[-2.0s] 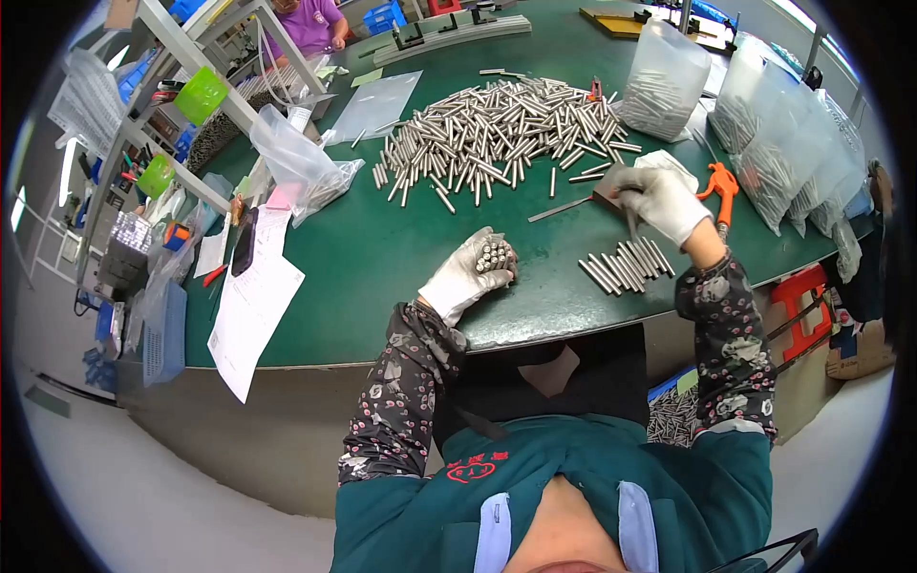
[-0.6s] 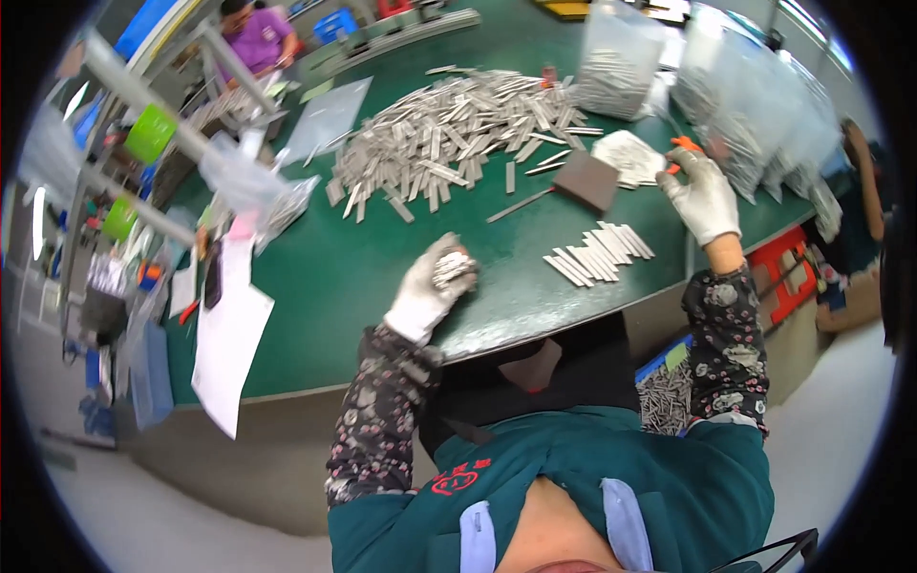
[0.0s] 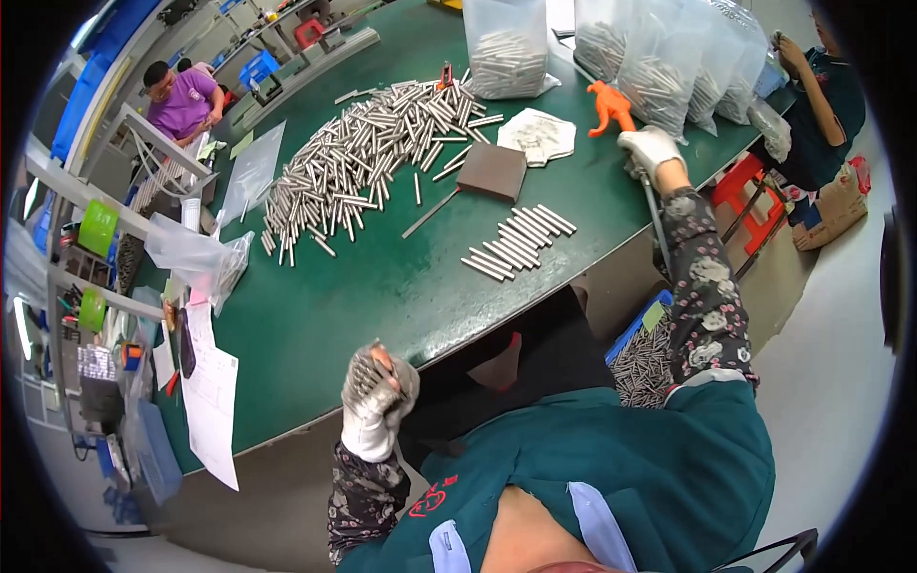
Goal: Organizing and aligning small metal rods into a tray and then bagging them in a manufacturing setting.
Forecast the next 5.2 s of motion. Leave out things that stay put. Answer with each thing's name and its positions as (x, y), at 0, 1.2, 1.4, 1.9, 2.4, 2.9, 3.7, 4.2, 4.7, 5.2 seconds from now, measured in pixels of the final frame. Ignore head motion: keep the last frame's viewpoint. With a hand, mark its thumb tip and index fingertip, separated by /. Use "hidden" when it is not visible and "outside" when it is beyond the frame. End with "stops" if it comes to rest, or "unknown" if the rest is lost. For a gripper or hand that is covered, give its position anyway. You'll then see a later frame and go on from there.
bundle of small metal rods: (368, 375) (486, 418) stops
orange air blow gun: (612, 103) (581, 386) (573, 380) (565, 381) (562, 377) (571, 374) (569, 375) (563, 374) (572, 374) (575, 373)
left hand: (397, 384)/(391, 357) (499, 429)/(489, 400) (502, 430)/(493, 404) stops
right hand: (621, 145)/(626, 151) (611, 397)/(612, 375) (603, 392)/(614, 371) (597, 388)/(608, 368) (592, 389)/(605, 369) (602, 390)/(615, 369) (597, 393)/(614, 373) (588, 394)/(606, 372) (598, 391)/(615, 369) (599, 388)/(612, 367)

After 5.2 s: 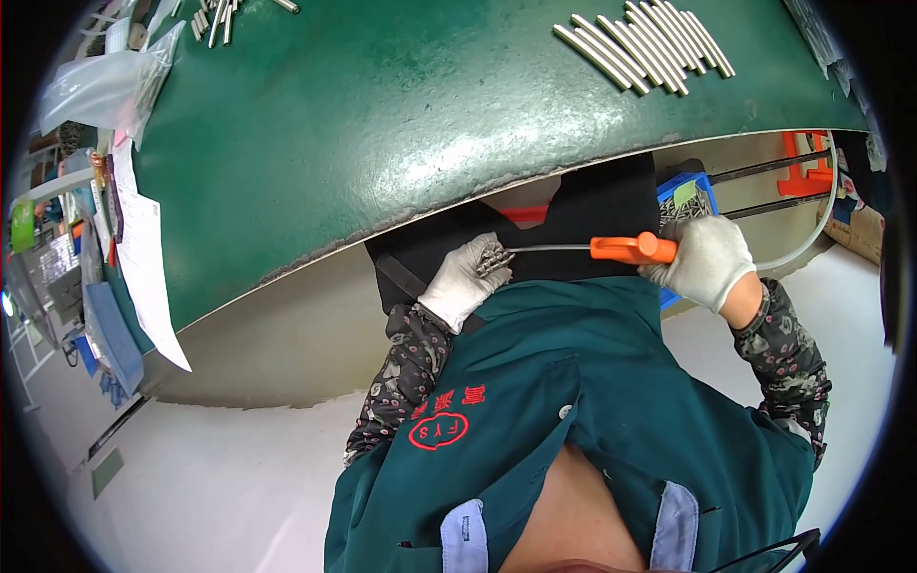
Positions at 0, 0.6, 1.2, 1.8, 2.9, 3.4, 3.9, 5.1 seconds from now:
bundle of small metal rods: (491, 261) (492, 263) (493, 256) (472, 245) hidden hidden hidden (378, 79)
orange air blow gun: (638, 249) (635, 252) (647, 245) outside outside stops
left hand: (508, 275)/(506, 242) (506, 276)/(504, 245) (506, 272)/(502, 240) (486, 262)/(480, 234) (428, 104)/(397, 42) (424, 93)/(398, 44) stops
right hand: (648, 273)/(669, 253) (648, 274)/(673, 256) (659, 268)/(680, 252) (748, 14)/(749, 14) (393, 96)/(394, 53) (404, 88)/(395, 49) (411, 79)/(409, 49) (408, 79)/(407, 47)

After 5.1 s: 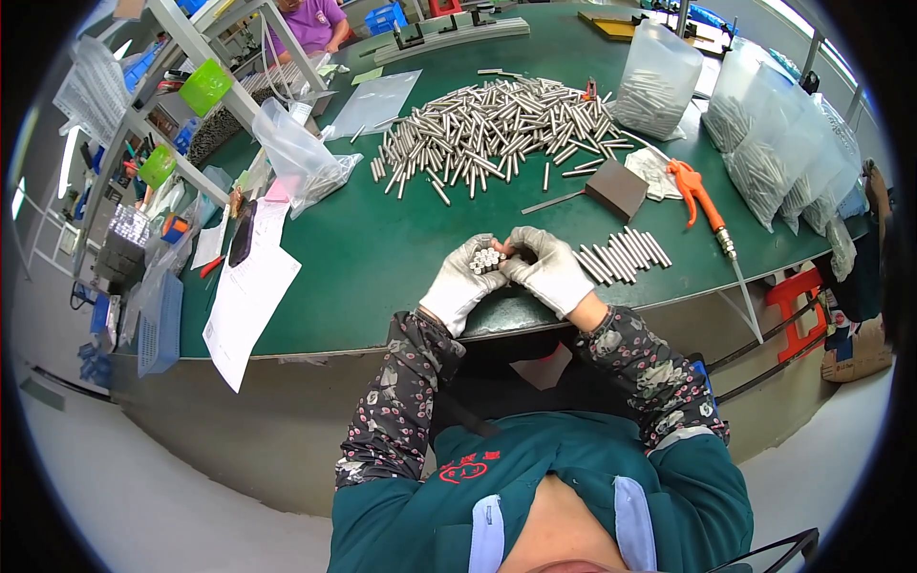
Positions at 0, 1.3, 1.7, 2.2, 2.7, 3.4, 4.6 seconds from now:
thin metal file with red handle: (563, 199) (523, 193) (533, 216) (529, 206) (525, 216) (527, 242) (524, 237)
right hand: (503, 266)/(506, 247) (523, 193)/(523, 188) (517, 242)/(526, 231) (516, 232)/(526, 220) (519, 229)/(530, 219) (521, 248)/(522, 235) (516, 258)/(517, 241)

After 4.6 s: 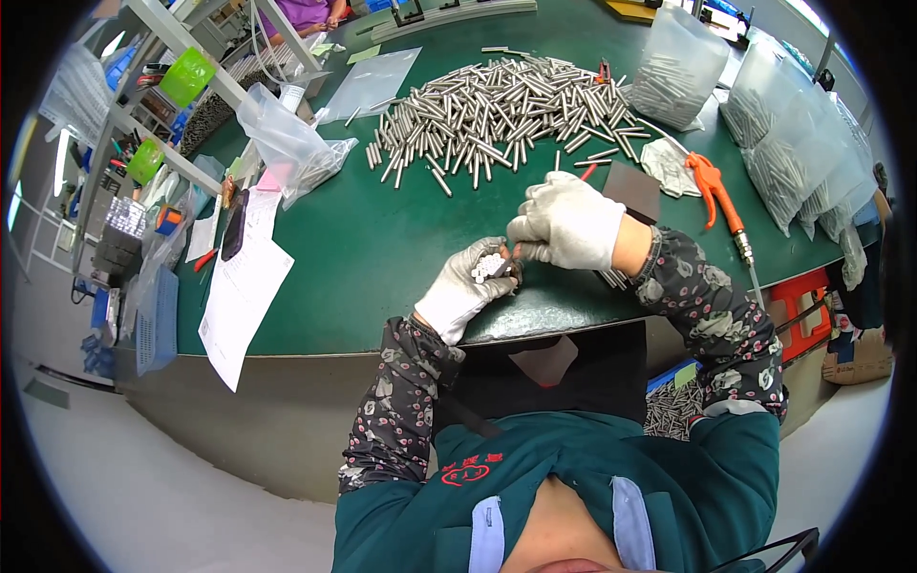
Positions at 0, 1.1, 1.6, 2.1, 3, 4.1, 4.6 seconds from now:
thin metal file with red handle: (530, 233) (533, 224) (525, 234) (529, 230) (526, 223) hidden (536, 212)
right hand: (520, 257)/(523, 238) (530, 237)/(535, 216) (521, 248)/(529, 228) (524, 246)/(530, 229) (511, 241)/(517, 226) unknown

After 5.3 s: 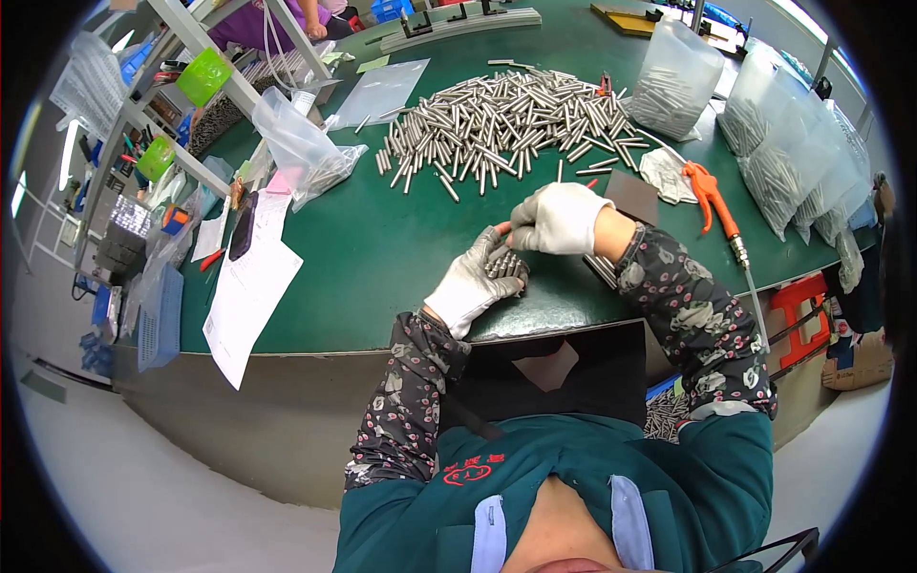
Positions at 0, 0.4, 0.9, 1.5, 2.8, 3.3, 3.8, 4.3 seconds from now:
left hand: (527, 282)/(511, 224) (524, 288)/(514, 228) (522, 286)/(519, 249) (526, 282)/(518, 246) (528, 282)/(520, 241) (527, 284)/(519, 244) stops
right hand: (514, 242)/(523, 232) (545, 215)/(546, 208) (546, 222)/(532, 215) (512, 248)/(508, 238) (512, 251)/(507, 245) (509, 252)/(506, 244) (509, 246)/(507, 235) (509, 248)/(509, 237)

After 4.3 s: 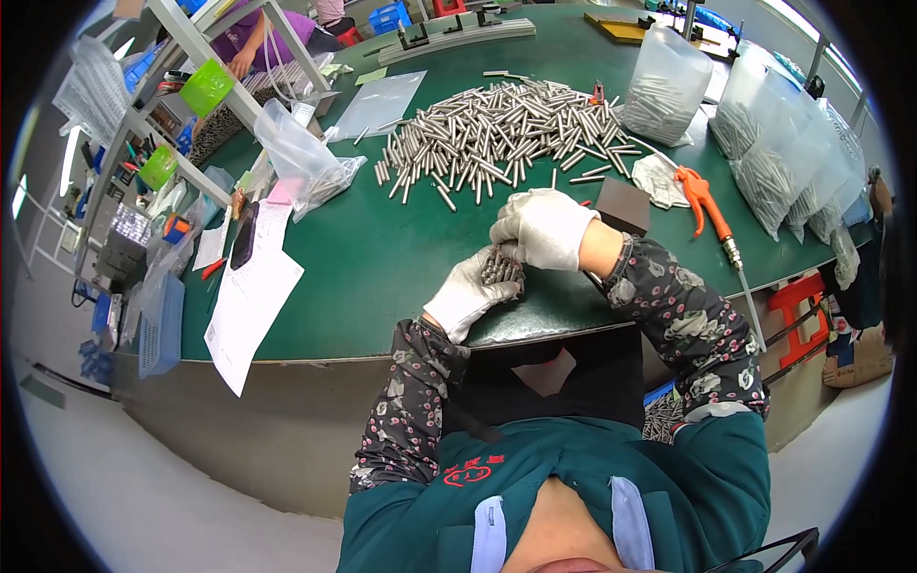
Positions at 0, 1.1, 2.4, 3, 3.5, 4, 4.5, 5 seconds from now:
thin metal file with red handle: (542, 226) (582, 211) stops

